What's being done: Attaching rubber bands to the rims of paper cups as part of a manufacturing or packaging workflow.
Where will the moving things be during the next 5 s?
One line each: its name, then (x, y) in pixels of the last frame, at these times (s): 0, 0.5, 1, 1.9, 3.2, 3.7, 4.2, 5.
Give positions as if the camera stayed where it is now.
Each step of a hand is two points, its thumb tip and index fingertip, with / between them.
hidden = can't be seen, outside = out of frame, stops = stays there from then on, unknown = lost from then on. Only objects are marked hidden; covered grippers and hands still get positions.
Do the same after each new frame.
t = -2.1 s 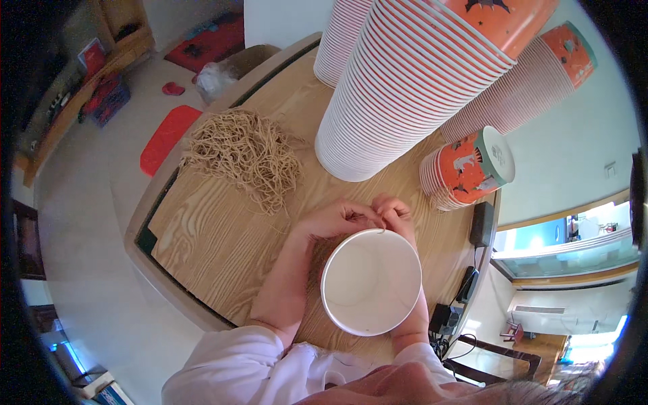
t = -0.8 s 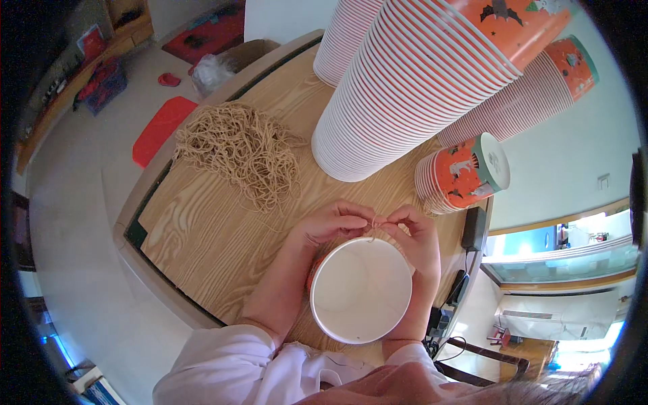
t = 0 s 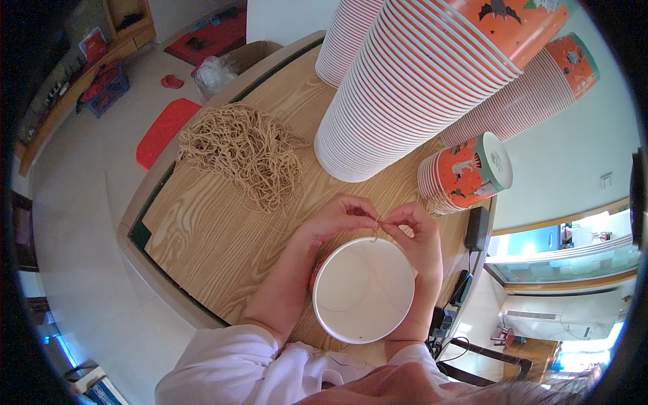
left hand: (372, 225)/(377, 220) (372, 228)/(376, 223) (370, 228)/(374, 223) (363, 211)/(364, 210) (362, 215)/(361, 212) (370, 214)/(373, 209) (365, 219)/(368, 216) (360, 208)/(362, 205)
right hand: (385, 227)/(391, 218) (383, 228)/(387, 218) (380, 225)/(382, 216) (384, 235)/(375, 236) (391, 230)/(380, 235) (373, 231)/(373, 220) (380, 227)/(384, 220) (379, 224)/(384, 213)

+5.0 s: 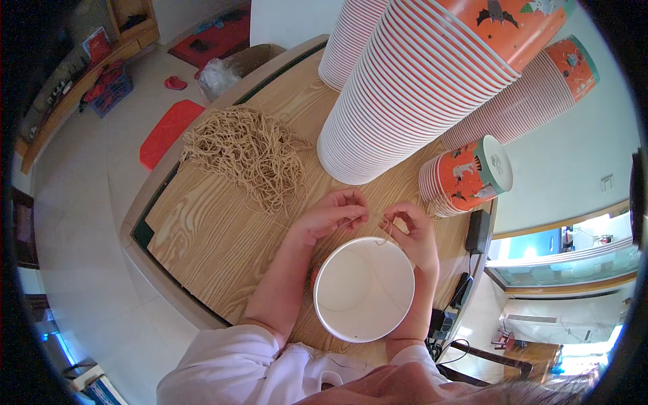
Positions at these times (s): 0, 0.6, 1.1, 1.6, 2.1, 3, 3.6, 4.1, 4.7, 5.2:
orange paper cup with white interior: (363, 289) (365, 289) (365, 289) (367, 289) (366, 291) (359, 302) (359, 303) (355, 309) stops
single tan twine strand: (388, 229) (389, 228) (386, 227) (381, 226) (379, 234) (378, 247) (378, 248) (380, 256) (379, 266) (399, 270)
left hand: (363, 210)/(364, 208) (374, 220)/(376, 216) (376, 216)/(376, 215) (374, 215)/(375, 212) (370, 211)/(370, 208) (374, 244)/(376, 241) (371, 231)/(373, 225) (367, 226)/(369, 221) (367, 234)/(369, 230) (367, 219)/(372, 215)
right hand: (381, 226)/(386, 215) (378, 218)/(381, 210) (377, 219)/(378, 209) (376, 219)/(376, 207) (377, 231)/(374, 225) (379, 245)/(377, 237) (381, 248)/(377, 241) (382, 258)/(378, 253) (379, 267)/(374, 263) (369, 267)/(363, 249)

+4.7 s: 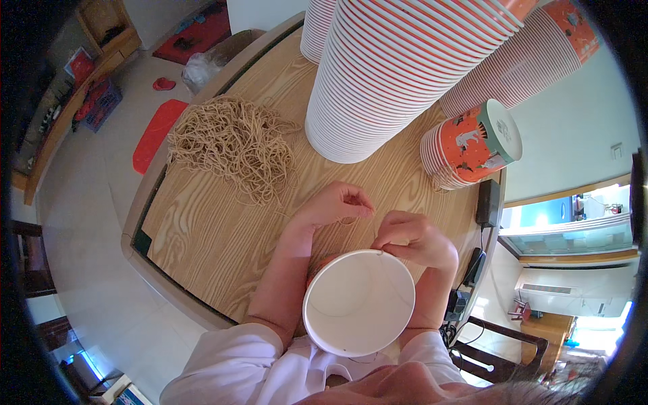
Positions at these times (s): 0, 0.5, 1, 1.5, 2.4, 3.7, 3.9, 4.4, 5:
orange paper cup with white interior: (358, 302) (361, 301) (377, 231) (348, 282) (347, 265) (368, 281) stops
single tan twine strand: (382, 251) (404, 253) (424, 255) (419, 266) (403, 295) (351, 316) (353, 313) (361, 313) (358, 308)
left hand: (368, 216)/(371, 210) (366, 200)/(372, 194) (315, 173)/(335, 136) (371, 231)/(385, 204) (321, 238)/(312, 205) (415, 263)/(416, 226) (400, 265)/(396, 230) (408, 266)/(409, 221) (400, 246)/(399, 242)
right hand: (382, 252)/(376, 249) (370, 254)/(361, 236) (428, 242)/(425, 230) (361, 262)/(393, 229) (491, 333)/(485, 331) (399, 250)/(405, 244) (403, 252)/(410, 245) (403, 251)/(411, 245) (413, 235)/(412, 244)

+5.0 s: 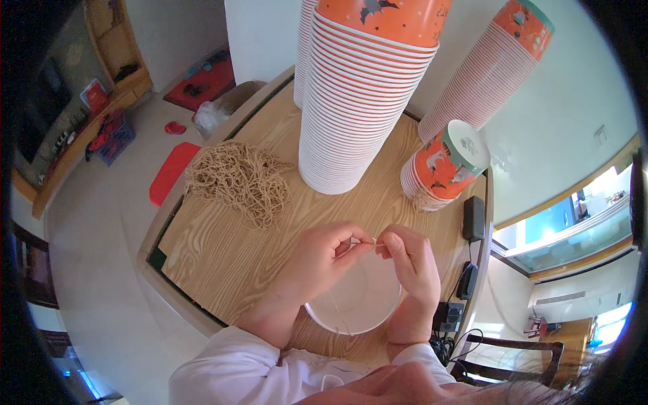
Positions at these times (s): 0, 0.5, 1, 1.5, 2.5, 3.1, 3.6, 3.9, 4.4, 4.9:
orange paper cup with white interior: (352, 286) (352, 286) (352, 286) (332, 259) (336, 261) (341, 262) (338, 267) (341, 277) (350, 314) (350, 317)
single tan twine strand: (337, 302) (335, 302) (330, 300) (369, 234) (376, 236) (326, 290) (322, 291) (323, 290) (363, 318) (358, 318)
left hand: (368, 246)/(367, 243) (370, 248)/(372, 241) (361, 244)/(357, 238) (353, 235)/(350, 229) (365, 231)/(362, 227) (369, 244)/(369, 240) (361, 237)/(361, 230) (346, 234)/(346, 229) (344, 254)/(340, 250) (334, 273)/(330, 265)
right hand: (380, 238)/(383, 248) (380, 246)/(383, 244) (385, 239)/(389, 226) (378, 237)/(379, 230) (381, 240)/(385, 232) (388, 240)/(388, 222) (380, 228)/(379, 223) (373, 223)/(372, 219) (377, 235)/(372, 230) (348, 271)/(333, 265)

